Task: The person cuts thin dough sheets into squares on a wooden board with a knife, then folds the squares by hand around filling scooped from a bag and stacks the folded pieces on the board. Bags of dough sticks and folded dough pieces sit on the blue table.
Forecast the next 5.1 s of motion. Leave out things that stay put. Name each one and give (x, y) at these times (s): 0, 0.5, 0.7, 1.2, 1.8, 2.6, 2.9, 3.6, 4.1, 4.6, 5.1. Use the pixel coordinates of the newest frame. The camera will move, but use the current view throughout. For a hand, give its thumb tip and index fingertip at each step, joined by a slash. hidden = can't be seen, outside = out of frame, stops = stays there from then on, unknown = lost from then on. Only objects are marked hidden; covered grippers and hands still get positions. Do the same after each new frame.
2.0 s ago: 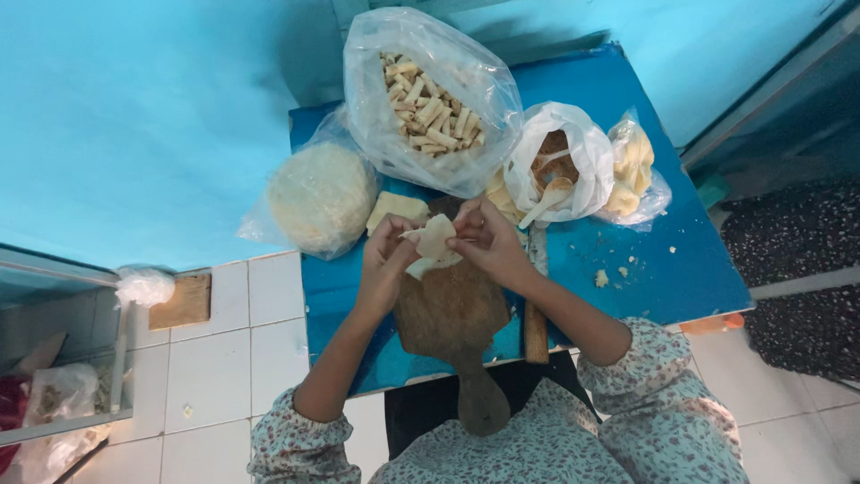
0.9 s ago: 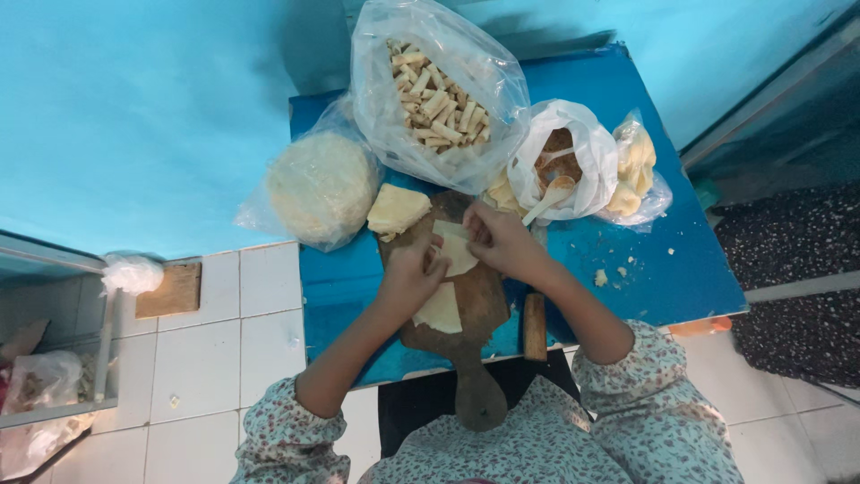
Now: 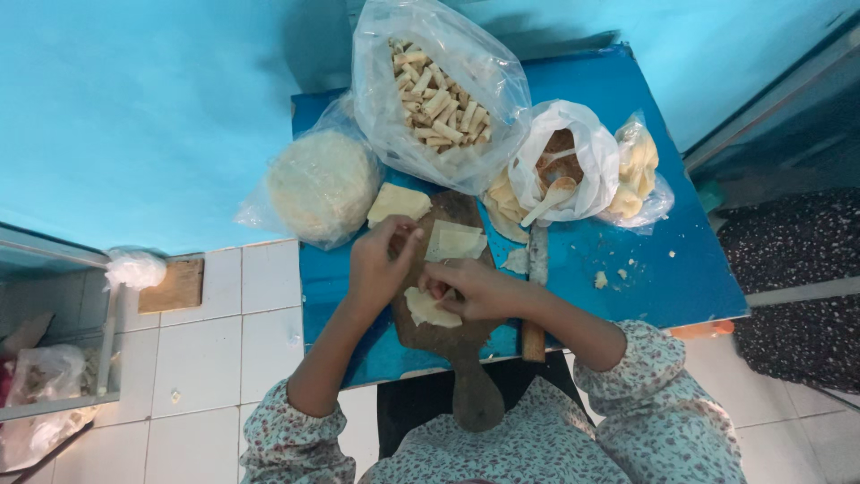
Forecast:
thin pale dough sheet: (431, 307) (438, 245) (437, 240) (440, 240) (440, 239) (441, 239) (449, 241) (443, 222) (504, 211) (461, 242) (458, 247)
thin pale dough piece: (431, 308) (433, 244) (433, 239) (436, 237) (436, 236) (437, 236) (436, 241) (419, 225) (391, 242) (423, 281) hidden
left hand: (422, 230)/(413, 223) (430, 242)/(425, 240) (435, 250)/(436, 243) (438, 260)/(437, 246) (443, 255)/(433, 244) (429, 245)/(426, 241) (430, 239)/(423, 229) (396, 223)/(398, 221) (379, 225)/(383, 220) (438, 232)/(456, 224) (453, 262)/(450, 240)
right hand: (443, 309)/(431, 289) (449, 256)/(460, 236) (446, 261)/(460, 233) (453, 259)/(477, 222) (456, 246)/(477, 211) (452, 250)/(472, 210) (450, 245)/(473, 207) (481, 213)/(495, 194) (522, 196)/(542, 185) (459, 253)/(466, 219) (468, 244)/(472, 197)

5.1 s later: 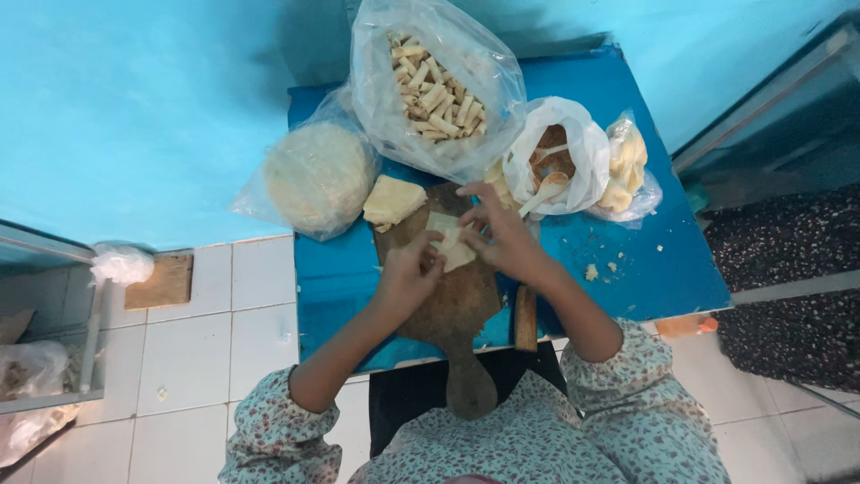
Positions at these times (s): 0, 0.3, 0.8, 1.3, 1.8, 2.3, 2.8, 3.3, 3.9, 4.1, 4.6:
thin pale dough piece: hidden hidden hidden hidden hidden (409, 271) (407, 271) (410, 250) (439, 263) stops
left hand: (447, 256)/(444, 235) (443, 265)/(439, 246) (430, 261)/(420, 258) (423, 271)/(423, 261) (423, 274)/(423, 258) (403, 254)/(391, 240) (395, 271)/(385, 262) (402, 252)/(393, 250) (442, 279)/(434, 248) (445, 273)/(434, 257) (437, 280)/(432, 261)
right hand: (462, 239)/(466, 193) (466, 248)/(452, 201) (476, 235)/(473, 213) (479, 235)/(474, 218) (476, 240)/(477, 218) (462, 253)/(460, 231) (455, 284)/(440, 263) (452, 280)/(432, 260) (450, 264)/(450, 226) (449, 259)/(452, 220) (453, 251)/(457, 213)

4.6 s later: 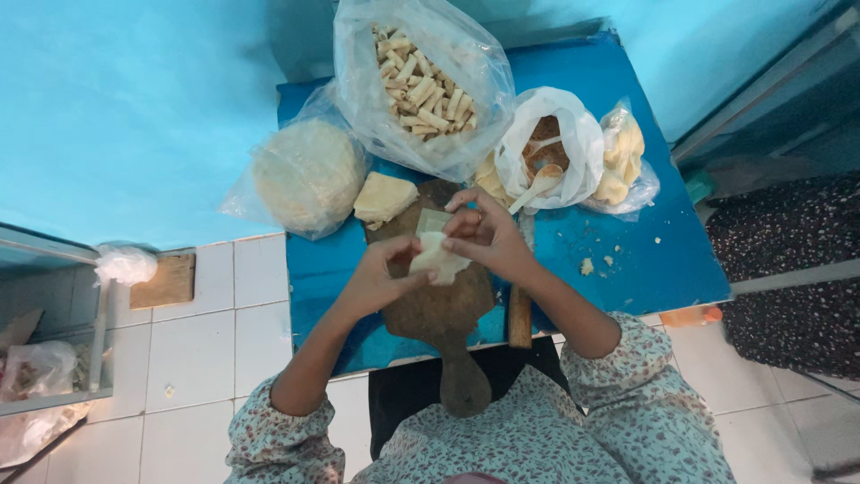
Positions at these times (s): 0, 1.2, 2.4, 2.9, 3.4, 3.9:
thin pale dough piece: (438, 259) (452, 273) stops
layered pale dough wedge: (384, 198) (384, 198) (362, 180) (449, 281) (457, 320) (449, 320)
left hand: (432, 276)/(428, 257) (405, 232)/(393, 216) (357, 158)/(358, 160) (436, 304)/(422, 264) (455, 329)/(448, 311) (456, 330)/(444, 312)
right hand: (448, 246)/(451, 208) (457, 254)/(453, 223) (407, 242)/(404, 201) (472, 279)/(500, 248) (465, 340)/(495, 311) (469, 336)/(492, 300)

